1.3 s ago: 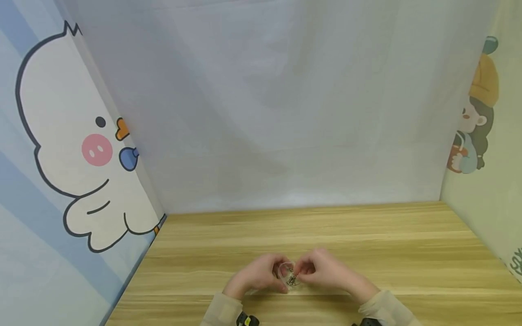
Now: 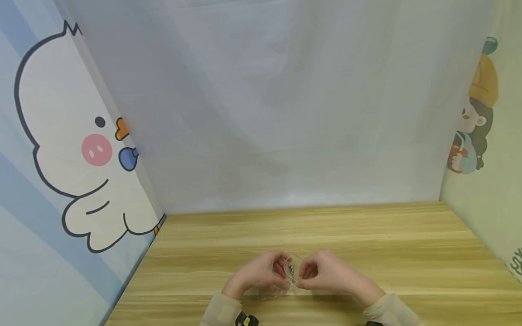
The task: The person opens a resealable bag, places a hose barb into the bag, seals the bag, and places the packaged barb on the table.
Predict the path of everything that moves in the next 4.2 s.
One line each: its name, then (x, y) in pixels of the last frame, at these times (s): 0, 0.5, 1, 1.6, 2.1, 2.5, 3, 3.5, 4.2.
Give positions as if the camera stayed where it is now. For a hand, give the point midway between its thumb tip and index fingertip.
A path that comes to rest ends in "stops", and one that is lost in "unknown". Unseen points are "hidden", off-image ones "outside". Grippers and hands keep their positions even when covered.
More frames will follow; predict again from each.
clear resealable bag with small metal parts: (288, 276) (288, 280) (297, 277) (304, 265) (306, 252) (305, 247) stops
left hand: (286, 267) (283, 262) (288, 252) (290, 244) (288, 227) (287, 221) (286, 221) (290, 223) (294, 224)
right hand: (293, 275) (299, 269) (310, 257) (313, 239) (316, 227) (317, 223) (317, 222) (317, 223) (314, 226)

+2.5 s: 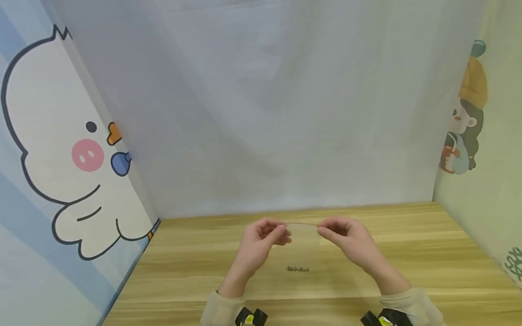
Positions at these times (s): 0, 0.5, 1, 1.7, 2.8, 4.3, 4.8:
left hand: (282, 224) (280, 224) (285, 226) (289, 227) (293, 233) (290, 234) (284, 231)
right hand: (311, 226) (311, 225) (311, 225) (308, 229) (303, 234) (303, 239) (306, 232)

